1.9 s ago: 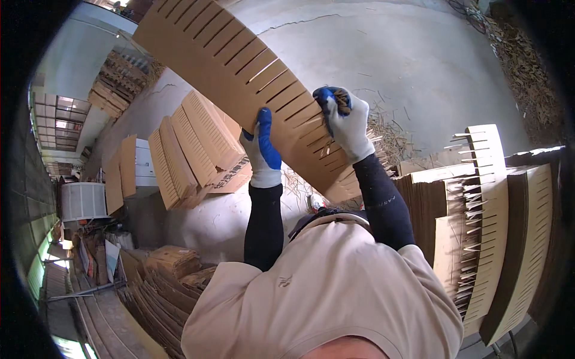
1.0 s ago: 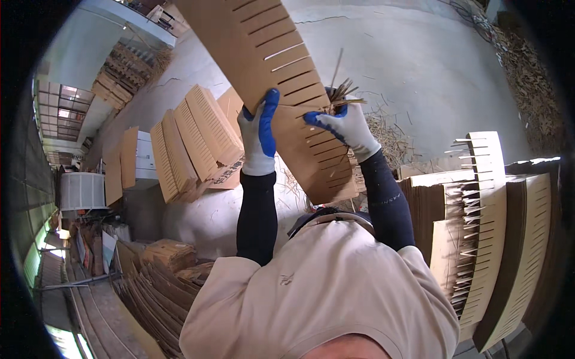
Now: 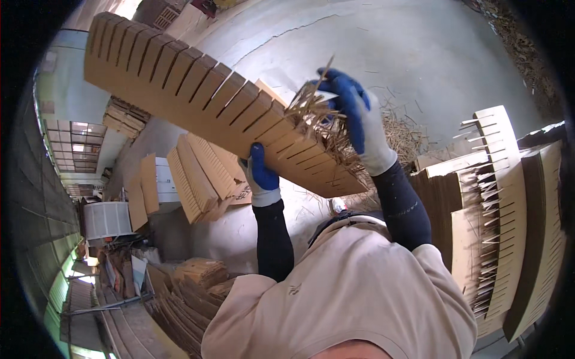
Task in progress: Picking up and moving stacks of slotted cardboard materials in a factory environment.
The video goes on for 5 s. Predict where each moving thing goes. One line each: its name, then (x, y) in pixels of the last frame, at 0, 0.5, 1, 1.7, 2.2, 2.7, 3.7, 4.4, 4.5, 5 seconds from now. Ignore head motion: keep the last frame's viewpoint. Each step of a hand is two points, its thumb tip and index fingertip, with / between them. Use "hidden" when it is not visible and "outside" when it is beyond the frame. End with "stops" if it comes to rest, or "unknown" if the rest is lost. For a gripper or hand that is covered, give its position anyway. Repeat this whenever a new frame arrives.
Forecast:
stack of slotted cardboard strips: (225, 109) (226, 98) (237, 90) (273, 92) (271, 87) (262, 91) (253, 95) (264, 97) stops
bunch of thin cardboard scraps: hidden hidden (324, 88) (349, 84) (352, 86) (349, 89) (327, 103) (372, 94) (384, 80) hidden
left hand: (255, 144)/(248, 130) (259, 135)/(255, 120) (267, 132)/(264, 118) (281, 120)/(277, 112) (281, 124)/(275, 114) (279, 126)/(271, 117) (268, 127)/(261, 118) (281, 129)/(274, 121) (277, 131)/(271, 123) (276, 130)/(274, 120)
right hand: (336, 85)/(327, 70) (310, 137)/(311, 108) (307, 113)/(309, 94) (335, 79)/(326, 84) (342, 78)/(330, 83) (362, 73)/(346, 75) (316, 114)/(316, 100) (378, 82)/(370, 84) (394, 75)/(386, 77) (331, 105)/(324, 104)

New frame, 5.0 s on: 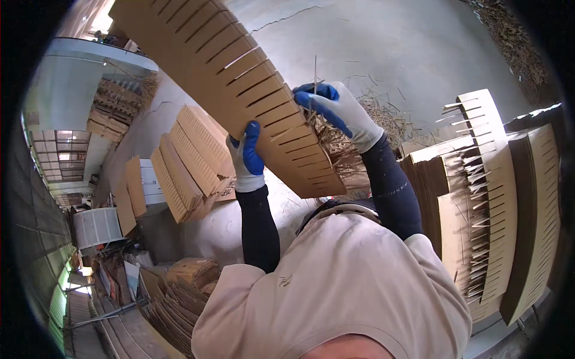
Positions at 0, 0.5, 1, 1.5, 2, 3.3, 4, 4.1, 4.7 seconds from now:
stack of slotted cardboard strips: (235, 92) (231, 89) (236, 84) (249, 73) (249, 81) (219, 100) (216, 104) (216, 104) (208, 111)
left hand: (251, 123)/(249, 113) (249, 120)/(243, 114) (253, 116)/(247, 111) (261, 114)/(255, 103) (268, 113)/(262, 105) (233, 121)/(231, 115) (234, 124)/(228, 116) (235, 124)/(229, 115) (224, 131)/(220, 119)
right hand: (305, 94)/(299, 93) (357, 68)/(350, 65) (293, 114)/(290, 94) (324, 89)/(321, 82) (364, 67)/(354, 67) (313, 131)/(309, 105) (302, 113)/(304, 116) (303, 112)/(304, 115) (358, 80)/(349, 84)

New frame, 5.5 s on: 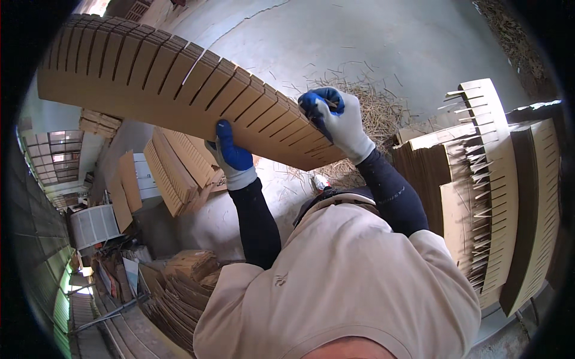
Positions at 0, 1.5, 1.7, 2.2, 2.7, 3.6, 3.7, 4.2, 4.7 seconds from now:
stack of slotted cardboard strips: (189, 94) (232, 69) (235, 68) (213, 86) (216, 84) (225, 85) (218, 85) (223, 70) (221, 55)
left hand: (220, 123)/(211, 107) (267, 110)/(264, 104) (268, 112)/(263, 105) (244, 115)/(239, 107) (252, 120)/(241, 111) (245, 110)/(243, 103) (242, 110)/(239, 102) (247, 102)/(241, 95) (269, 117)/(260, 107)
right hand: (311, 99)/(307, 96) (309, 90)/(307, 83) (313, 88)/(310, 86) (352, 65)/(336, 66) (314, 94)/(307, 91) (325, 94)/(328, 77) (339, 85)/(337, 81) (298, 118)/(306, 117) (305, 94)/(303, 88)

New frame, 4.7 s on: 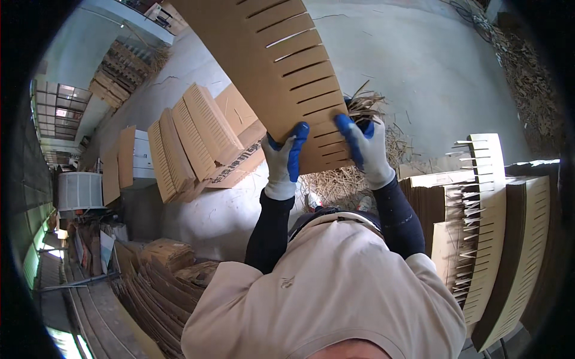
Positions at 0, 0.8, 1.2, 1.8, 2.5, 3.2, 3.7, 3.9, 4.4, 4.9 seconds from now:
stack of slotted cardboard strips: (270, 58) (220, 51) (212, 50) (224, 65) (264, 73) (271, 75) (272, 83) (271, 84) (259, 85) (244, 88)
left hand: (298, 131)/(291, 119) (287, 136)/(278, 130) (280, 140)/(272, 134) (278, 129)/(262, 122) (291, 135)/(286, 127) (289, 133)/(285, 124) (292, 137)/(288, 127) (292, 139)/(287, 129) (282, 133)/(277, 124) (270, 127)/(266, 120)
right hand: (340, 119)/(337, 113) (328, 109)/(326, 114) (338, 101)/(328, 105) (376, 109)/(361, 108) (361, 107)/(349, 106) (336, 128)/(335, 132) (342, 123)/(337, 125) (366, 114)/(353, 119) (345, 135)/(339, 129) (346, 151)/(348, 128)

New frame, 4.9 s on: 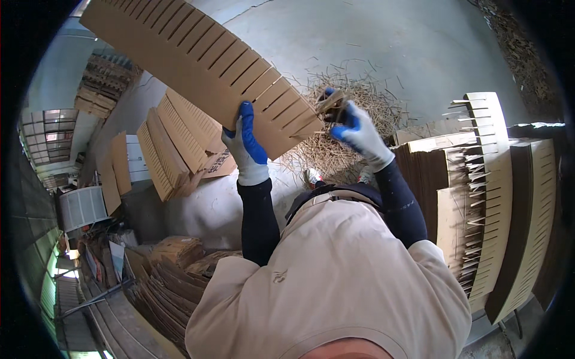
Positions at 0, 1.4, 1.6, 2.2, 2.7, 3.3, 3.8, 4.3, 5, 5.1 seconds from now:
stack of slotted cardboard strips: (211, 70) (219, 70) (224, 81) (209, 89) (183, 126) (177, 123) (173, 130) (159, 134) (183, 131) (183, 132)
left hand: (244, 105)/(240, 99) (242, 102)/(237, 99) (254, 120)/(249, 116) (236, 137)/(233, 138) (198, 146)/(208, 148) (185, 139)/(192, 141) (181, 154)/(185, 155) (171, 161)/(174, 161) (193, 151)/(196, 155) (192, 151)/(195, 155)
right hand: (331, 119)/(330, 94) (366, 102)/(375, 83) (373, 84)/(367, 90) (259, 140)/(261, 134) (212, 149)/(217, 143) (197, 139)/(201, 132) (185, 155)/(193, 140) (173, 162)/(179, 145) (206, 155)/(210, 143) (208, 155)/(211, 145)

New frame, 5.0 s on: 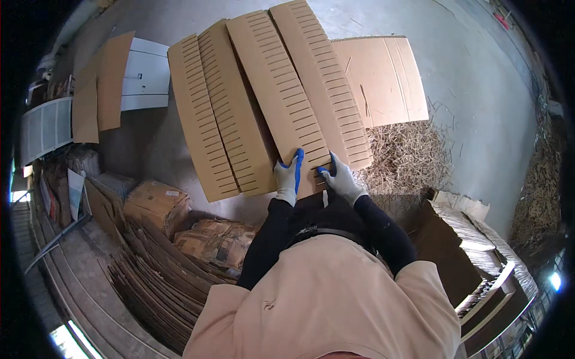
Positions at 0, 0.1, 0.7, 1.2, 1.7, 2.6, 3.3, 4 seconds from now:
left hand: (298, 152)/(291, 150) (299, 152)/(290, 151) (296, 155)/(287, 151) (294, 156)/(287, 153) (302, 172)/(291, 166) (291, 176)/(303, 171) (289, 174)/(297, 171) (280, 177)/(292, 173)
right hand: (321, 171)/(327, 151) (322, 170)/(325, 153) (322, 170)/(331, 148) (321, 170)/(330, 148) (321, 165)/(328, 148) (321, 171)/(327, 150) (327, 171)/(334, 150) (347, 132)/(366, 118)

